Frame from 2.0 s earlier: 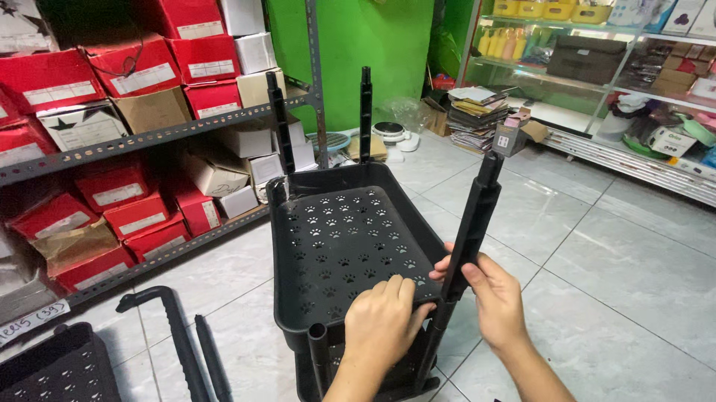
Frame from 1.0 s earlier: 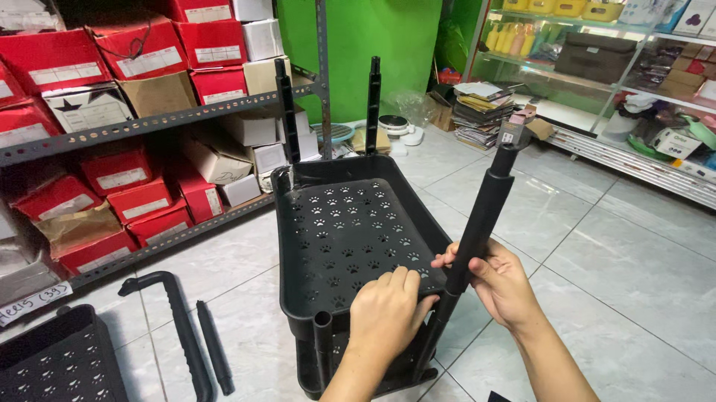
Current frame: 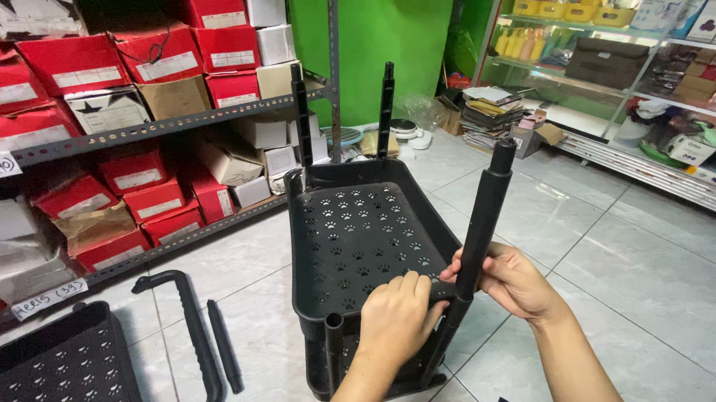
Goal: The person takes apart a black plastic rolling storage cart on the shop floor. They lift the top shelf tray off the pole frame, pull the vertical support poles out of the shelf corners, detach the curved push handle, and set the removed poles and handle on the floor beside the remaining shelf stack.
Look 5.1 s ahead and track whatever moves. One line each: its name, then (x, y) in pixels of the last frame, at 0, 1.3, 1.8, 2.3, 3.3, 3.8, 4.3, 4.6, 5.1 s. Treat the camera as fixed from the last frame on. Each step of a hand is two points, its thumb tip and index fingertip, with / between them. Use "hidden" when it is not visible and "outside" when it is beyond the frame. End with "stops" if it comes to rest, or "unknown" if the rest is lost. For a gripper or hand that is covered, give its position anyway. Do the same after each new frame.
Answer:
black plastic support pole: (484, 218) (453, 179) (229, 264) (250, 316) (242, 327) (230, 334) stops
left hand: (444, 309)/(423, 298) (427, 299)/(418, 269) (210, 303)/(213, 294) (235, 342)/(226, 323) (236, 349)/(227, 324) (260, 318)/(250, 289) (360, 314)/(361, 290) (399, 308)/(389, 284) (390, 308)/(377, 305)
right hand: (487, 257)/(462, 251) (454, 220)/(433, 203) (241, 278)/(235, 275) (261, 330)/(262, 322) (257, 347)/(258, 322) (254, 335)/(258, 284) (410, 284)/(413, 267) (420, 310)/(429, 296) (410, 317)/(424, 306)

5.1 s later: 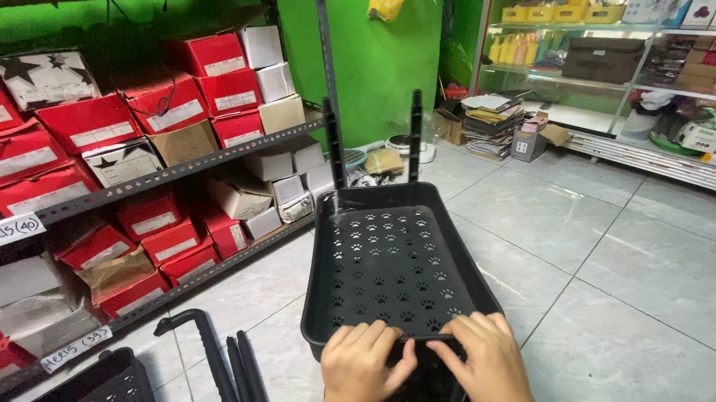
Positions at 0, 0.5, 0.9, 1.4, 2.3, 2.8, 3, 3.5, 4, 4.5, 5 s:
black plastic storage cart: (389, 268) (380, 260) (375, 255) (372, 257) (386, 257) (387, 257) (385, 256) (394, 256) (398, 260) (395, 266) (387, 257)
left hand: (409, 338)/(395, 337) (358, 319)/(345, 319) (410, 323)/(404, 326) (391, 324)/(384, 330) (337, 313)/(328, 318) (406, 344)/(397, 310) (406, 335)/(404, 309) (365, 323)/(365, 313) (364, 323)/(357, 305) (415, 313)/(411, 299) (366, 309)/(360, 299)
right hand: (431, 344)/(445, 332) (392, 344)/(395, 323) (439, 289)/(437, 286) (437, 291)/(439, 299) (370, 349)/(400, 317) (413, 324)/(422, 290) (427, 310)/(444, 286) (393, 317)/(420, 302) (421, 312)/(430, 289) (437, 309)/(453, 294) (402, 318)/(405, 309)

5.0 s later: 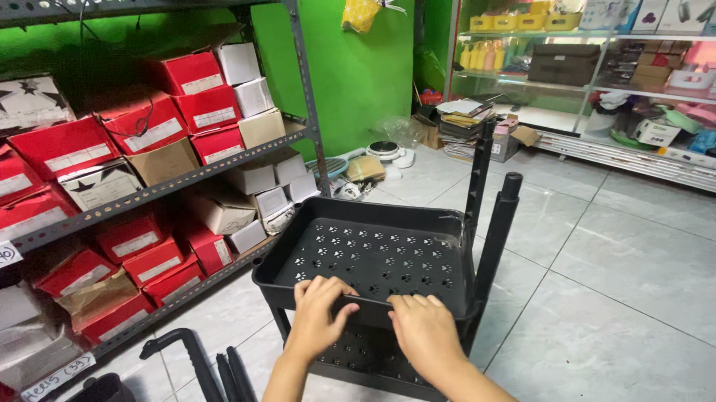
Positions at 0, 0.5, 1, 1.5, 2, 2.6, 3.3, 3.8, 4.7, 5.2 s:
black plastic storage cart: (375, 257) (378, 253) (366, 252) (359, 247) stops
black plastic support pole: (496, 240) (496, 240) (487, 239) (437, 253) stops
left hand: (356, 306)/(350, 297) (402, 311)/(396, 295) (443, 326)/(425, 313) (397, 336)/(376, 319) (423, 326)/(400, 326) (420, 326)/(394, 329) (426, 329)/(395, 328) (426, 329)/(392, 328) (426, 331)/(390, 331) (426, 330)/(396, 330)
right hand: (390, 313)/(393, 305) (458, 307)/(480, 280) (465, 291)/(473, 264) (423, 303)/(440, 286) (437, 257)/(428, 256) (451, 250)/(420, 255) (454, 241)/(423, 271) (458, 236)/(422, 267) (464, 240)/(427, 274) (448, 270)/(420, 287)

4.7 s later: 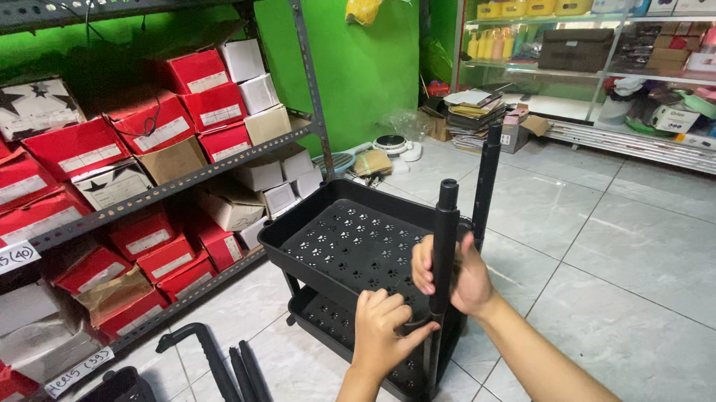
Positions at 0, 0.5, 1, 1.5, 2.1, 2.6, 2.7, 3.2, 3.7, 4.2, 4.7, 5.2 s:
black plastic support pole: (444, 248) (442, 245) (444, 245) (440, 246) (445, 241) (439, 243) (436, 243) (434, 232) (379, 232) (281, 350) (285, 372) (278, 373)
left hand: (435, 328)/(399, 329) (436, 328)/(405, 327) (436, 328)/(401, 329) (435, 328)/(406, 326) (438, 328)/(407, 325) (437, 328)/(411, 322) (436, 328)/(411, 322) (437, 329)/(405, 327) (355, 328)/(353, 313) (270, 387)/(261, 367) (278, 401)/(256, 372) (279, 400)/(259, 375)
right hand: (474, 237)/(436, 271) (457, 266)/(429, 284) (437, 288)/(434, 273) (449, 286)/(428, 277) (423, 287)/(429, 271) (442, 285)/(422, 284) (441, 286)/(416, 280) (444, 270)/(427, 263) (383, 287)/(374, 273) (283, 372)/(291, 360) (285, 391)/(298, 379) (286, 389)/(286, 370)

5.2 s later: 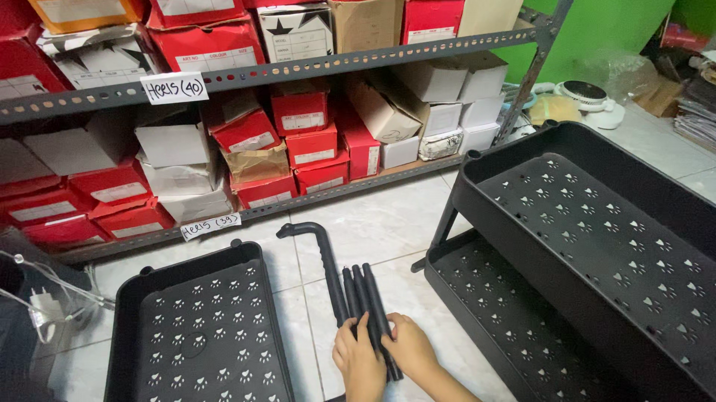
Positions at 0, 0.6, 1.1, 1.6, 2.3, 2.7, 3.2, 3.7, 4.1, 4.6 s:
black plastic storage cart: (599, 234) (599, 234) (599, 234) (599, 234) (595, 247) (608, 256) (613, 251) (600, 250) (593, 247) (587, 240)
left hand: (376, 348)/(363, 312) (382, 346)/(368, 308) (508, 359)/(505, 309) outside outside outside outside (659, 389)/(647, 374) (626, 369)/(609, 357) outside/(709, 384)
right hand: (385, 339)/(388, 318) (398, 347)/(406, 313) (526, 385)/(538, 318) outside outside outside/(685, 396) outside outside outside/(699, 372) outside

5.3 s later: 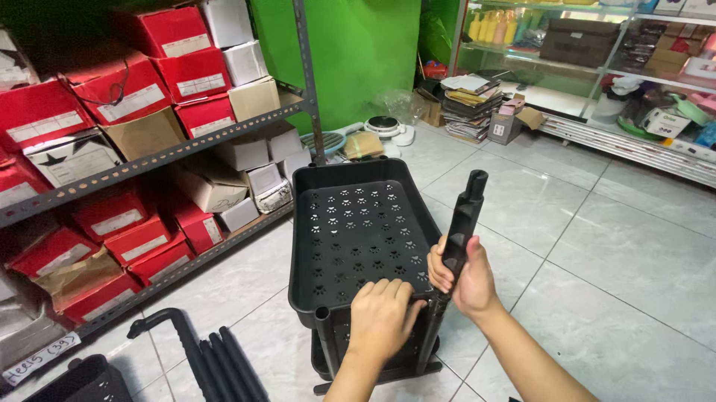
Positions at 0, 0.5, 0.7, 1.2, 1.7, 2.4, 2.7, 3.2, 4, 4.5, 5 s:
black plastic storage cart: (360, 237) (360, 237) (359, 237) (359, 239) (359, 238) (380, 229) stops
black plastic support pole: (460, 232) (456, 234) (457, 237) (464, 221) (423, 216) (245, 334) (240, 352) (274, 353) (263, 350) (256, 358) (256, 358)
left hand: (422, 305)/(407, 301) (423, 305)/(407, 303) (422, 306)/(405, 302) (421, 307)/(404, 304) (414, 307)/(405, 300) (251, 348)/(239, 330) (246, 370)/(236, 353) (252, 376)/(239, 355) (264, 375)/(251, 354) (245, 369)/(230, 346) (304, 338)/(289, 305)
right hand: (481, 237)/(442, 255) (483, 233)/(441, 259) (479, 246)/(444, 256) (451, 212)/(450, 255) (439, 214)/(409, 234) (271, 349)/(268, 320) (253, 370)/(256, 345) (282, 369)/(285, 350) (271, 363)/(276, 343) (264, 375)/(261, 337) (307, 347)/(306, 313)

